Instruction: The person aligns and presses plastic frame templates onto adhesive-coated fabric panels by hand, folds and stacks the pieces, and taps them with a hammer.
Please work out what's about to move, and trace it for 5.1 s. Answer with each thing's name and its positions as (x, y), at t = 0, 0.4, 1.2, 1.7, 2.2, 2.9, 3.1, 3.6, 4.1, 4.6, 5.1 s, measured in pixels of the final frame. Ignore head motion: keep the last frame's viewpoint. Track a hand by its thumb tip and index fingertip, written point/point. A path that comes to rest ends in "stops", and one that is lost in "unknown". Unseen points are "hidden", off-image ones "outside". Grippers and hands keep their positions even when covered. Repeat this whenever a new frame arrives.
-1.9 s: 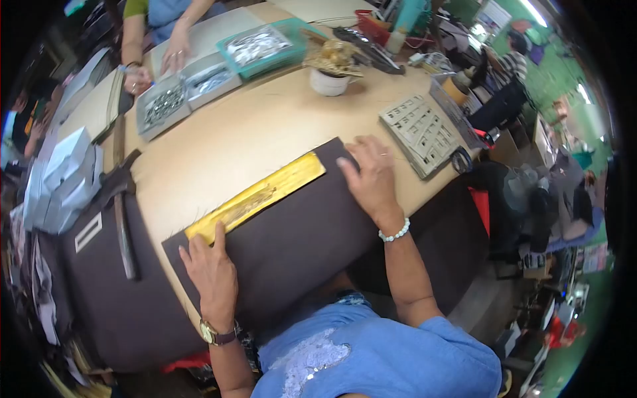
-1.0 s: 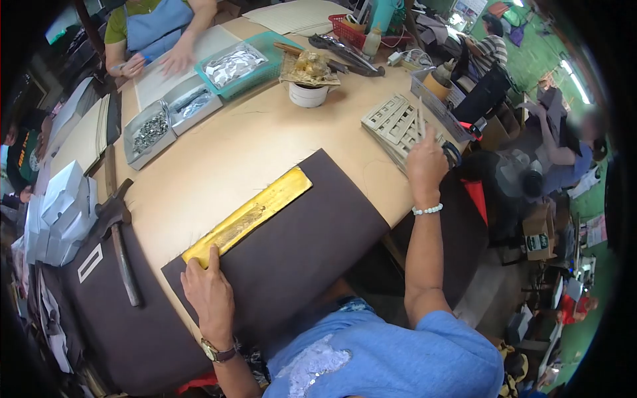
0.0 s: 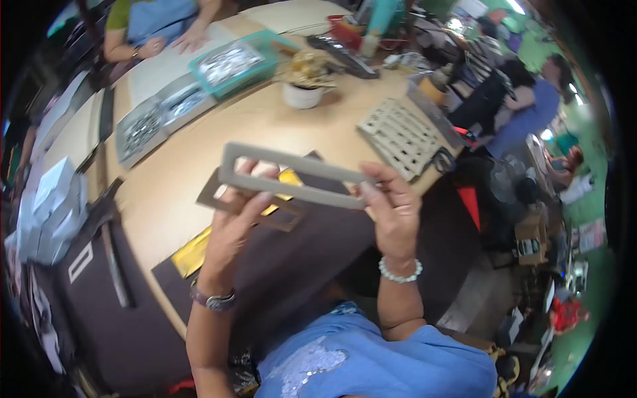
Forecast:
white slotted rectangular frame: (250, 201) (214, 268) (257, 241) (243, 250) (242, 249) (241, 249) (241, 250) (235, 255) (245, 247) (245, 247) (240, 255)
white slotted rectangular frame: (298, 178) (421, 112) (402, 131) stops
dark brown fabric panel: (282, 257) (282, 257) (282, 257) (282, 257) (282, 257) (282, 257) (282, 257) (282, 257) (282, 257) (282, 257) (264, 267)
left hand: (267, 192)/(258, 159) (185, 239)/(214, 225) (164, 261)/(163, 240) (203, 271)/(183, 237) (206, 273)/(183, 236) (206, 274)/(185, 238) (206, 274)/(186, 237) (214, 291)/(218, 272) (207, 297)/(220, 272) (209, 298)/(222, 272) (198, 321)/(183, 300)
right hand: (363, 187)/(362, 164) (425, 154)/(429, 138) (299, 220)/(294, 205) (284, 220)/(281, 212) (283, 219)/(282, 211) (283, 218)/(286, 201) (282, 218)/(286, 203) (254, 249)/(243, 235) (281, 232)/(269, 206) (245, 283)/(227, 261) (287, 205)/(279, 181)

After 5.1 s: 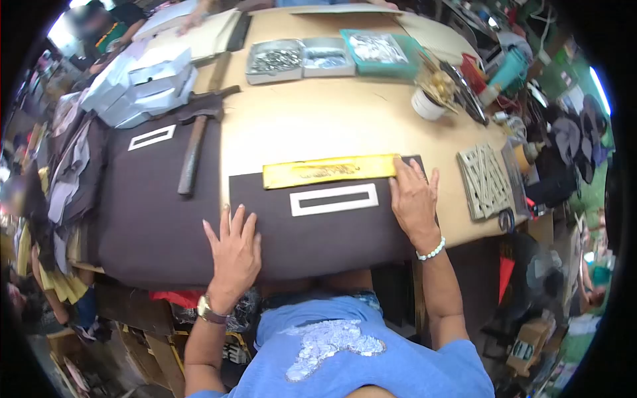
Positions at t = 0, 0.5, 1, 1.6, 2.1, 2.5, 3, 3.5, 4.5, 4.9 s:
yellow strip guide: (331, 170) (342, 102) stops
white slotted rectangular frame: (334, 200) (326, 199) (206, 236) (135, 172) (145, 131) (151, 137) stops
dark brown fabric panel: (328, 228) (320, 224) (235, 259) (167, 236) (156, 201) (162, 202) (157, 201) stops
wooden-handled claw hammer: (196, 141) (196, 141) (196, 141) (196, 141) (196, 141) (196, 141) (196, 141) (225, 132) (188, 146) (196, 143)
left hand: (254, 239)/(253, 214) (267, 242)/(243, 224) (164, 301)/(125, 284) (103, 199)/(86, 191) (117, 151)/(100, 146) (125, 158)/(110, 154) (167, 128)/(151, 128) (172, 128)/(158, 126) stops
right hand: (390, 182)/(393, 161) (376, 141)/(393, 118) (332, 186)/(339, 183) (210, 151)/(217, 142) (209, 115)/(217, 102) (211, 116)/(222, 100) (230, 109)/(230, 93) (245, 109)/(247, 84) (203, 117)/(209, 107) (221, 144)/(227, 114)

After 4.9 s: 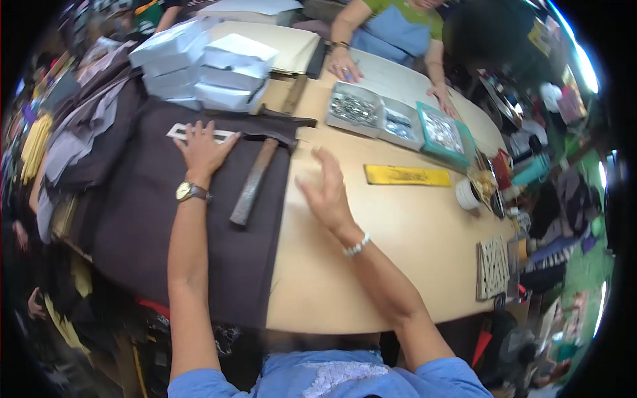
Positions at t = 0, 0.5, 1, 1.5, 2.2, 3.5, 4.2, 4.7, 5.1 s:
yellow strip guide: (408, 176) (408, 176) (408, 176) (408, 176) (408, 176) (426, 213) (384, 256) (379, 276) (384, 267)
dark brown fabric panel: hidden (464, 354) (447, 354) (467, 275) (382, 261) (368, 276) (372, 283) (365, 297) (365, 294)
left hand: (236, 137)/(209, 123) (208, 139)/(213, 119) (268, 193)/(247, 152) (399, 314)/(391, 282) (353, 280)/(344, 241) (384, 341)/(390, 302) (351, 290)/(335, 254) (336, 311)/(320, 276) (342, 286)/(342, 253)
right hand: (299, 183)/(314, 153) (446, 324)/(465, 317) (447, 335)/(451, 333) (469, 277)/(454, 253) (415, 294)/(434, 269) (446, 211)/(439, 203) (424, 278)/(440, 262) (426, 289)/(439, 273) (433, 278)/(441, 264)

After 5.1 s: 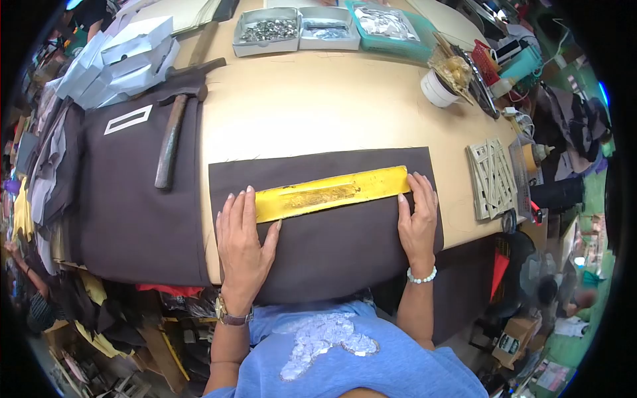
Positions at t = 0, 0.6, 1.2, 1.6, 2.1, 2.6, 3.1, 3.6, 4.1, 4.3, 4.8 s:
yellow strip guide: (332, 192) (331, 173) (328, 175) (327, 167) stops
left hand: (271, 225)/(249, 187) (269, 203)/(250, 171) (269, 210)/(253, 184) (268, 209)/(256, 180) (269, 209)/(254, 181) (270, 209)/(254, 180) (268, 208)/(254, 178) (271, 209)/(259, 182) stops
right hand: (403, 197)/(411, 178) (404, 188)/(413, 172) (395, 187)/(405, 171) (386, 190)/(401, 167) stops

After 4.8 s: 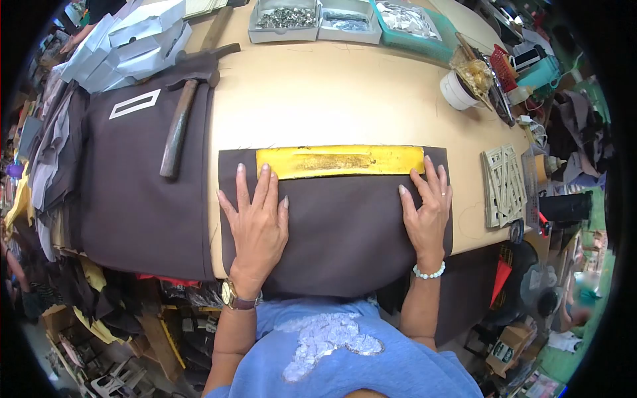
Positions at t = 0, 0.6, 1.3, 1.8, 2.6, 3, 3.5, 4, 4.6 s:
white slotted rectangular frame: (508, 184) (508, 184) (511, 183) (524, 153) (346, 193) stops
left hand: (282, 203)/(272, 175) (281, 191)/(297, 165) (283, 184)/(294, 171) (290, 165)/(292, 166) (286, 187)/(290, 162) (290, 189)/(290, 164) (290, 188)/(290, 163) (291, 190)/(292, 164) (285, 209)/(304, 196)
right hand: (404, 189)/(414, 171) (410, 185)/(420, 167) (504, 208)/(509, 207) (524, 200)/(533, 186) (394, 191)/(404, 165) (395, 190)/(410, 168) (397, 188)/(411, 170) (395, 188)/(410, 170) (386, 190)/(388, 175)

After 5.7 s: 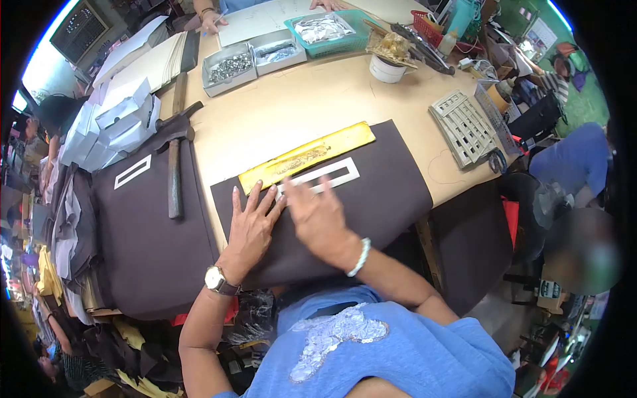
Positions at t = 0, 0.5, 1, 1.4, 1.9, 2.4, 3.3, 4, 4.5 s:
yellow strip guide: (308, 156) (308, 156) (298, 108) (305, 93) stops
white slotted rectangular frame: (318, 179) (318, 179) (308, 184) (323, 189) (97, 304) (120, 195) (133, 173) stops
dark brown fabric panel: (321, 207) (321, 207) (310, 212) (322, 214) (134, 306) (157, 243) (152, 230) stops
wooden-handled claw hammer: (174, 165) (174, 165) (174, 165) (174, 165) (174, 165) hidden hidden (174, 139) (180, 131)
left hand: (264, 221)/(282, 197) (259, 231)/(269, 207) (257, 225)/(225, 207) (260, 227)/(238, 211) (77, 357)/(59, 360) (95, 226)/(82, 212) (115, 176)/(99, 175) (151, 156)/(135, 156) (162, 158)/(135, 158)
right hand: (295, 210)/(290, 180) (373, 184)/(369, 160) (316, 113)/(312, 100) (400, 167)/(410, 158) (165, 231)/(168, 214) (164, 173)/(168, 152) (175, 148)/(184, 120) (171, 151)/(173, 145) (168, 116)/(177, 92)

